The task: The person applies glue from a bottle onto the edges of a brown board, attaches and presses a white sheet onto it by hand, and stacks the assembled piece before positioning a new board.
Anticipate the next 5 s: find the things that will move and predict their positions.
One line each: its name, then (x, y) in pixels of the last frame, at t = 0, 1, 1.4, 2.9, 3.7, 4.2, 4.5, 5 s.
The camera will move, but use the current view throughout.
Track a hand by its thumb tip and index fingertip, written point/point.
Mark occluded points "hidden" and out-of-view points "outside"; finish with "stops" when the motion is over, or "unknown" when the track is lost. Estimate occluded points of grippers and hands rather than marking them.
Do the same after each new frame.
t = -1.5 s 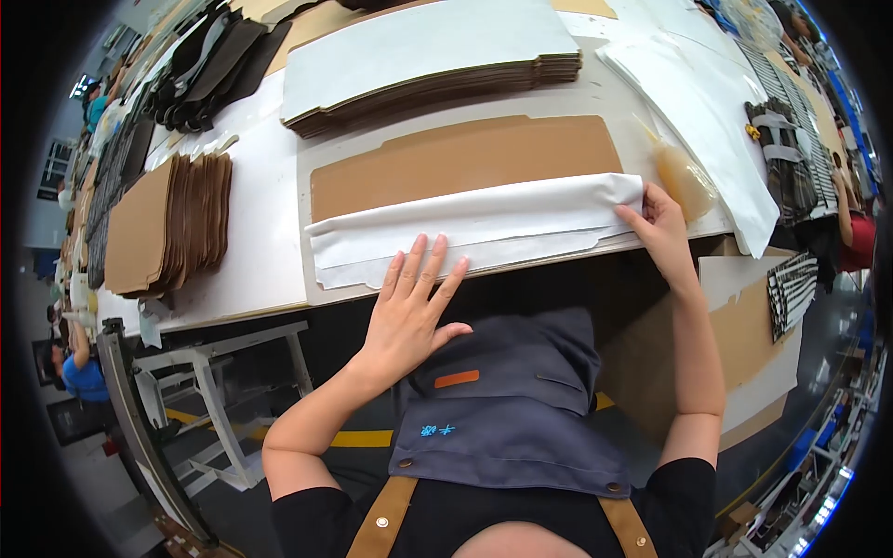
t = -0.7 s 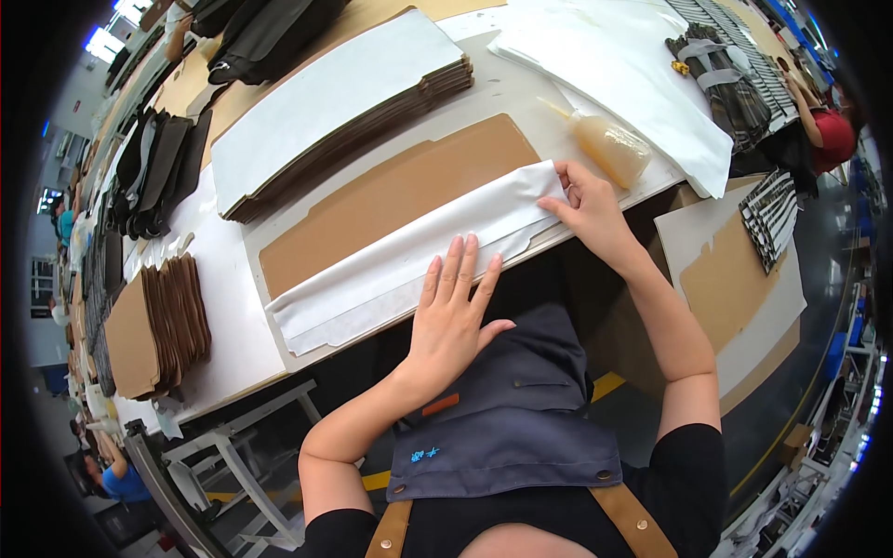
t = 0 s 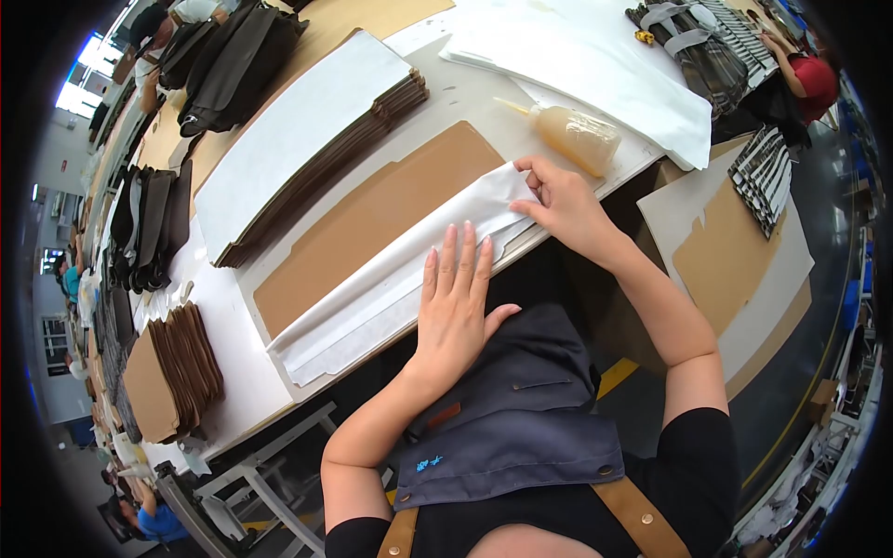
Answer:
white lining sheet: (405, 272) (399, 280) (399, 280) (379, 267) (368, 273) stops
left hand: (515, 309)/(486, 240) (469, 335)/(426, 273) (390, 386)/(341, 343) (263, 294)/(258, 296) (258, 305)/(252, 308) (259, 292)/(252, 296) (265, 287)/(258, 292) (267, 287)/(259, 286)
right hand: (517, 205)/(518, 171) (487, 309)/(470, 260) (510, 287)/(501, 254) (421, 158)/(426, 152) (430, 165)/(434, 160) (419, 158)/(427, 152) stops

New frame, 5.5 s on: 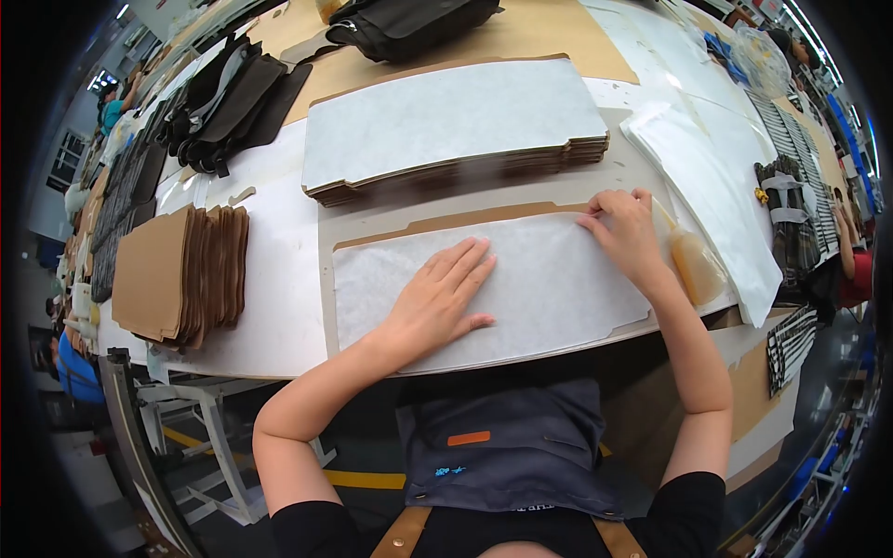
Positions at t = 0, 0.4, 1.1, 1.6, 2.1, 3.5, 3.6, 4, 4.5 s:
left hand: (489, 320)/(495, 258) (489, 316)/(494, 258) (489, 315)/(495, 258) (492, 318)/(494, 257) (487, 308)/(489, 255) (369, 291)/(340, 244) (359, 285)/(328, 241) (441, 281)/(435, 233) (398, 365)/(358, 311)
right hand: (585, 219)/(597, 216) (600, 216)/(607, 199) (544, 287)/(567, 218) (580, 277)/(624, 216) (610, 321)/(661, 261) (515, 291)/(531, 217) (517, 286)/(534, 212) (475, 288)/(473, 223) (569, 334)/(597, 263)

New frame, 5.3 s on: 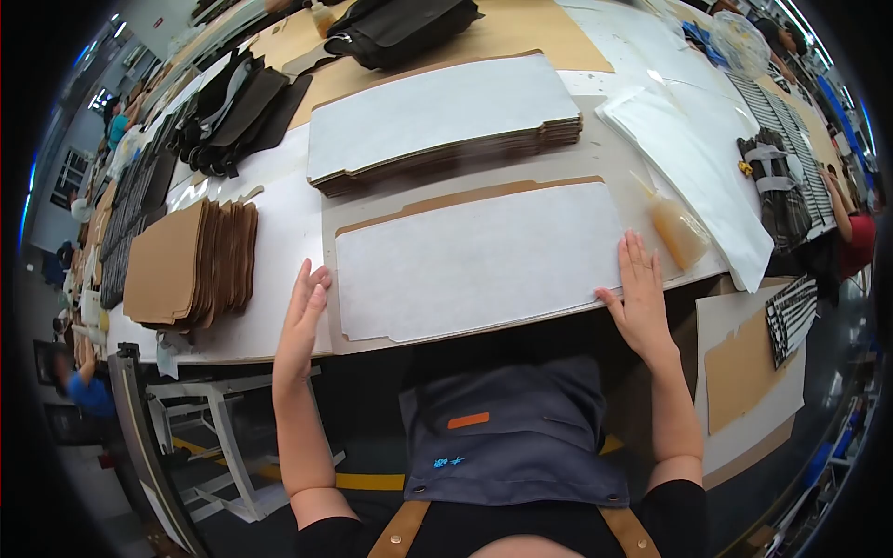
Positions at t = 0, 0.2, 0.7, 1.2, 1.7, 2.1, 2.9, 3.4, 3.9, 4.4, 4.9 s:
white lining sheet: (479, 259) (477, 259) (461, 268) (379, 295) (410, 194) (494, 262) (484, 246) (491, 249) (492, 171) outside (383, 3)
brown board: (469, 197) (468, 197) (459, 204) (403, 241) (493, 188) (556, 274) (546, 276) (546, 276) (589, 220) outside outside
left hand: (319, 288)/(312, 262) (320, 274)/(320, 257) (322, 266)/(322, 273) (256, 238)/(251, 234) (361, 61)/(359, 47) (546, 216)/(551, 208) (549, 266)/(547, 253) (559, 130)/(562, 113) outside unknown
right hand: (598, 290)/(626, 240) (599, 297)/(628, 248) (594, 327)/(585, 332) (517, 371)/(522, 364) (510, 294)/(506, 285) (560, 320)/(546, 318) (542, 337)/(530, 342) (497, 368)/(486, 363) (514, 375)/(507, 369) (525, 287)/(517, 262) (591, 4)/(589, 6)

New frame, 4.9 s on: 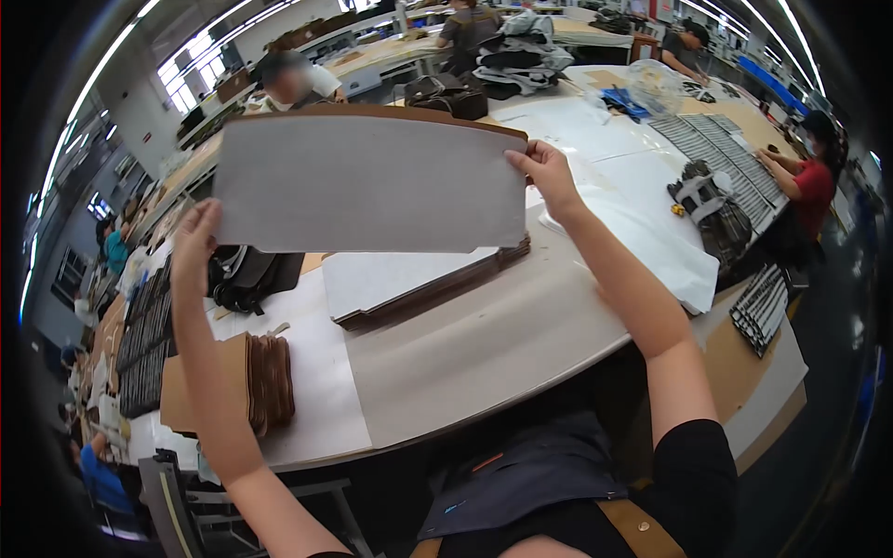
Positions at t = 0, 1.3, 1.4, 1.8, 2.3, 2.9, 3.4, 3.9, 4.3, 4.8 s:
white lining sheet: (370, 184) (416, 253) stops
brown board: (377, 113) (403, 218) stops
left hand: (214, 205)/(219, 203) (326, 305)/(325, 309) (322, 325)/(314, 324) (345, 372)/(320, 355) (346, 371)/(321, 356) (339, 373)/(323, 361) (232, 393)/(225, 390) (211, 432)/(209, 428) (225, 425)/(220, 416) (226, 421)/(225, 406)
right hand: (508, 157)/(508, 155) (503, 191)/(511, 177) (525, 194)/(530, 182) (496, 257)/(515, 221) (502, 307)/(513, 272) (504, 313)/(509, 277) stops

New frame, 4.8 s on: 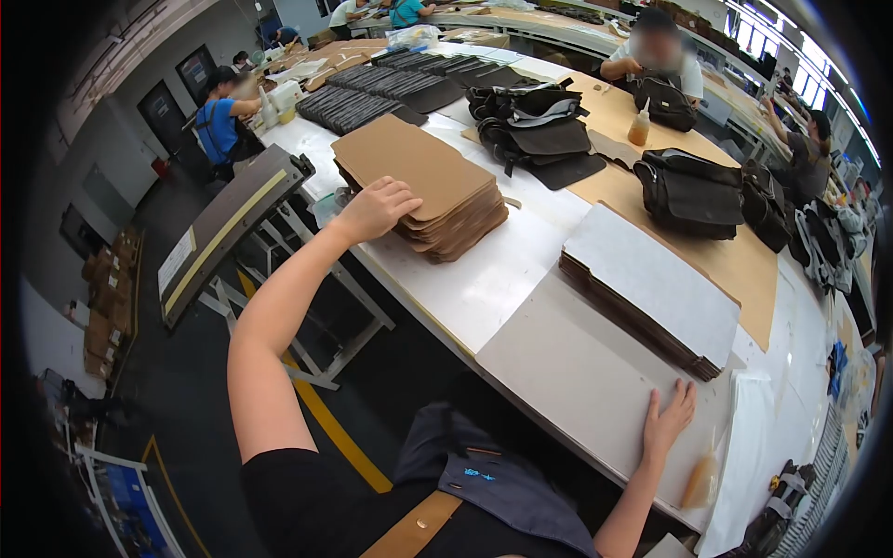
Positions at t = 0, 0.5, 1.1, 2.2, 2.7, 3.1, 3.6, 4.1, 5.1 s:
brown board: (412, 165) (414, 162) (476, 250) (594, 373) (596, 376) (596, 375) (596, 374) (595, 375) (601, 384)
left hand: (403, 210)/(417, 201) (401, 204)/(412, 196) (518, 338)/(541, 327) (503, 320)/(491, 321) (500, 323)/(488, 325) (502, 320)/(491, 323) (500, 323)/(488, 328) stops
right hand: (657, 395)/(681, 382) (658, 395)/(682, 382) (577, 338)/(554, 325) (664, 447)/(683, 436) (662, 451)/(679, 441) (660, 452)/(678, 441) (643, 447)/(660, 436) (644, 448)/(660, 437) (645, 468)/(652, 463)

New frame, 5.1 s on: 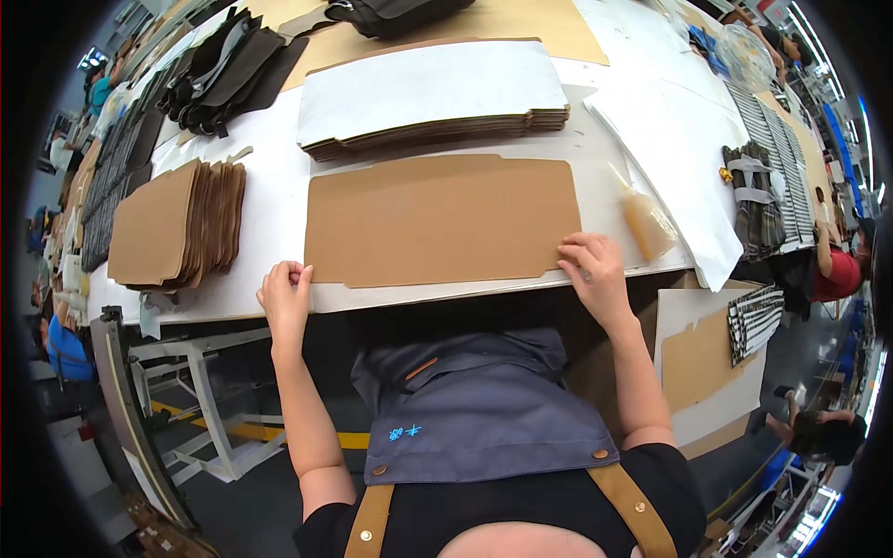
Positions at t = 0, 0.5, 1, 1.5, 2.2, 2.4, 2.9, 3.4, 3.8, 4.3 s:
left hand: (307, 268)/(301, 276) (308, 268)/(300, 276) (309, 269)/(300, 276) (308, 267)/(301, 275) (382, 243)/(363, 206) (433, 253)/(421, 205) (332, 243)/(313, 211) (352, 260)/(325, 232) (416, 220)/(403, 178) (335, 287)/(316, 231)
right hand: (566, 263)/(568, 252) (562, 272)/(564, 266) (563, 273)/(562, 265) (564, 273)/(563, 267) (517, 263)/(519, 229) (463, 274)/(464, 217) (533, 256)/(565, 208) (549, 250)/(571, 203) (483, 214)/(493, 165) (550, 231)/(557, 183)

